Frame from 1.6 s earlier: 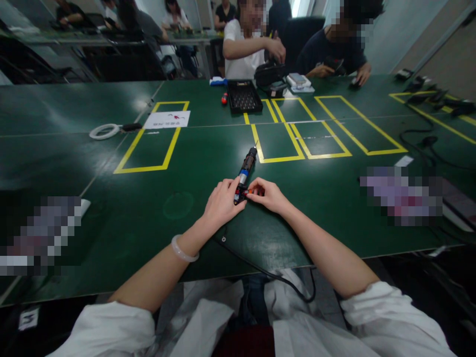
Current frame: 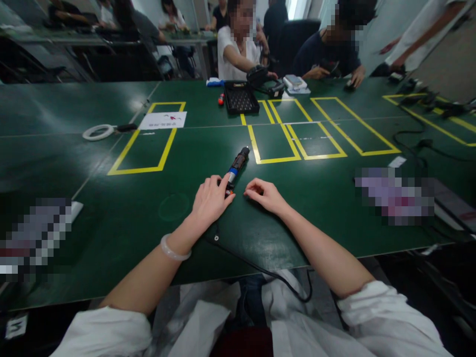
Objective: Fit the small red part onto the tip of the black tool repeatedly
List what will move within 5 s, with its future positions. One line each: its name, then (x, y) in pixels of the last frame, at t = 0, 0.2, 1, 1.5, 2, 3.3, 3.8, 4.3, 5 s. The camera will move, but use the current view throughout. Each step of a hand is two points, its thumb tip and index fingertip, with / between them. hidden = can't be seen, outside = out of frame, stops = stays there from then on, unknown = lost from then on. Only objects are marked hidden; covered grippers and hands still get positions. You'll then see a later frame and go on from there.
black electric screwdriver with blue band: (234, 172) (215, 166) (129, 165) stops
small red part: (230, 191) (211, 186) (130, 181) (136, 168) (242, 190) (242, 193) stops
left hand: (233, 195)/(230, 175) (214, 187)/(208, 170) (138, 182)/(120, 174) (145, 173)/(141, 170) (243, 192)/(240, 190) (244, 198)/(241, 194) stops

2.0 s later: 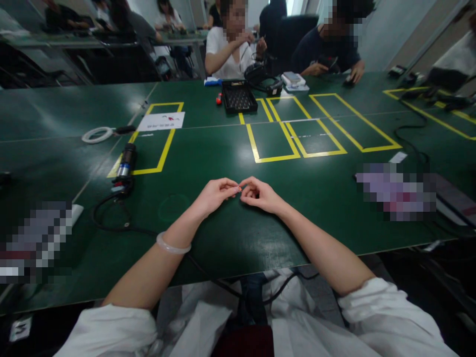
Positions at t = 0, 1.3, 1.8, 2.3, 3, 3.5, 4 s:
left hand: (241, 191)/(239, 189) (243, 197)/(240, 193) (241, 196)/(240, 191) (243, 197)/(242, 192) (240, 198)/(240, 193) (240, 198)/(239, 192) (216, 179)/(214, 175)

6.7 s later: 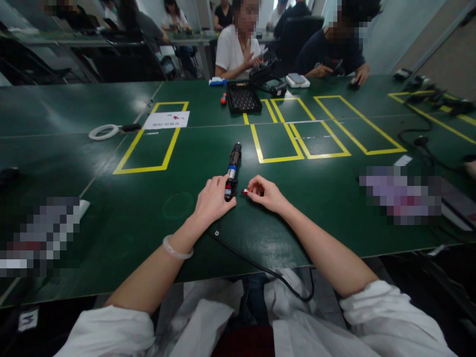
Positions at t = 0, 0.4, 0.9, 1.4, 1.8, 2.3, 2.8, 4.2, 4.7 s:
black electric screwdriver with blue band: (233, 170) (243, 174) (244, 174) (244, 172) (233, 169) (175, 161) (154, 160) (136, 162) (136, 162)
small red part: (248, 191) (247, 193) (245, 195) (242, 194) (226, 190) (172, 180) (143, 180) (122, 173) (240, 186)
left hand: (233, 197)/(230, 176) (240, 203)/(240, 181) (245, 201)/(240, 179) (244, 195)/(239, 176) (230, 191)/(226, 173) (177, 179)/(166, 167) (151, 180)/(138, 168) (134, 173)/(125, 172) (245, 194)/(244, 184)

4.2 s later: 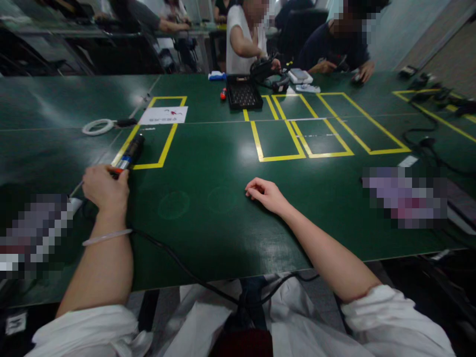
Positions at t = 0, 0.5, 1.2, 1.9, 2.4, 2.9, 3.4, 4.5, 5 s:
black electric screwdriver with blue band: (127, 159) (127, 159) (127, 159) (127, 159) (127, 159) (128, 160) (137, 160) (243, 177) (243, 176)
small red part: (116, 171) (240, 186) (247, 190) (246, 192) (246, 192) (246, 193) (245, 194) (250, 197) (246, 199)
left hand: (129, 171)/(119, 169) (245, 194)/(243, 183) (248, 196)/(245, 192) (246, 196)/(243, 191) (198, 168)/(195, 162) (138, 178)/(119, 176) (155, 177)/(134, 172) (246, 204)/(238, 182) (247, 204)/(239, 181)
right hand: (248, 191)/(247, 191) (248, 187)/(248, 188) (247, 188)/(249, 191) (244, 197)/(246, 192) (246, 197)/(247, 191) (245, 197)/(246, 193) (244, 197)/(246, 193) (251, 201)/(254, 198) (245, 201)/(247, 200)

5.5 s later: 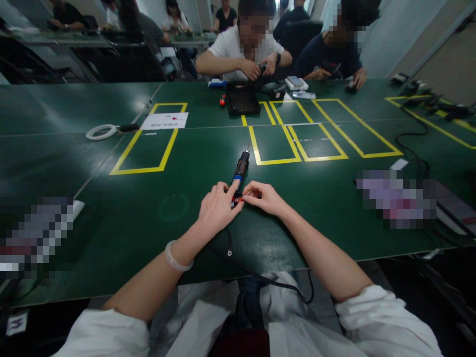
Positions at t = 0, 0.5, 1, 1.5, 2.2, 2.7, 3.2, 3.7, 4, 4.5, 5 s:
black electric screwdriver with blue band: (239, 178) (188, 163) (131, 162) (133, 164) (133, 164) (133, 164) (133, 164) (133, 164) (133, 164) (132, 163) (138, 163)
small red part: (239, 199) (186, 181) (133, 178) (130, 177) (239, 192) (242, 195) stops
left hand: (241, 202)/(239, 182) (193, 181)/(185, 167) (141, 178)/(133, 170) (140, 179)/(125, 179) (240, 193)/(238, 192) (238, 191)/(239, 198) (242, 200)/(239, 197) (241, 201)/(239, 197) (218, 178)/(216, 172) (145, 182)/(128, 178) (156, 180)/(142, 175)
right hand: (242, 199)/(244, 197) (243, 199)/(244, 199) (243, 199)/(243, 200) (243, 200)/(243, 200) (243, 199)/(242, 186) (241, 201)/(243, 195) stops

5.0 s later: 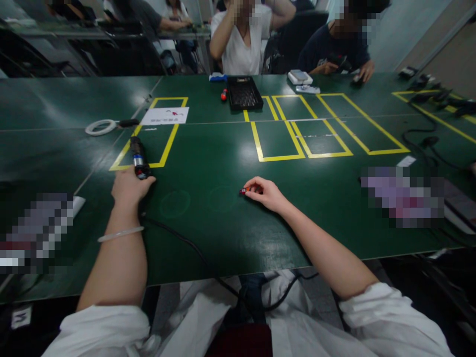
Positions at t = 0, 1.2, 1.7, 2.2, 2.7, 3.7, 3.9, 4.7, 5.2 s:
black electric screwdriver with blue band: (138, 159) (243, 173) (244, 173) (240, 170) (167, 158) (133, 159) stops
small red part: (245, 191) (249, 193) (245, 193) (236, 191) (163, 175) (129, 163) (193, 164) (242, 192) (244, 190)
left hand: (157, 176)/(143, 171) (241, 202)/(240, 179) (246, 200)/(239, 177) (238, 192)/(232, 172) (170, 174)/(157, 163) (140, 165)/(132, 165) (194, 169)/(193, 164) (241, 185)/(240, 189) (246, 193)/(242, 191)

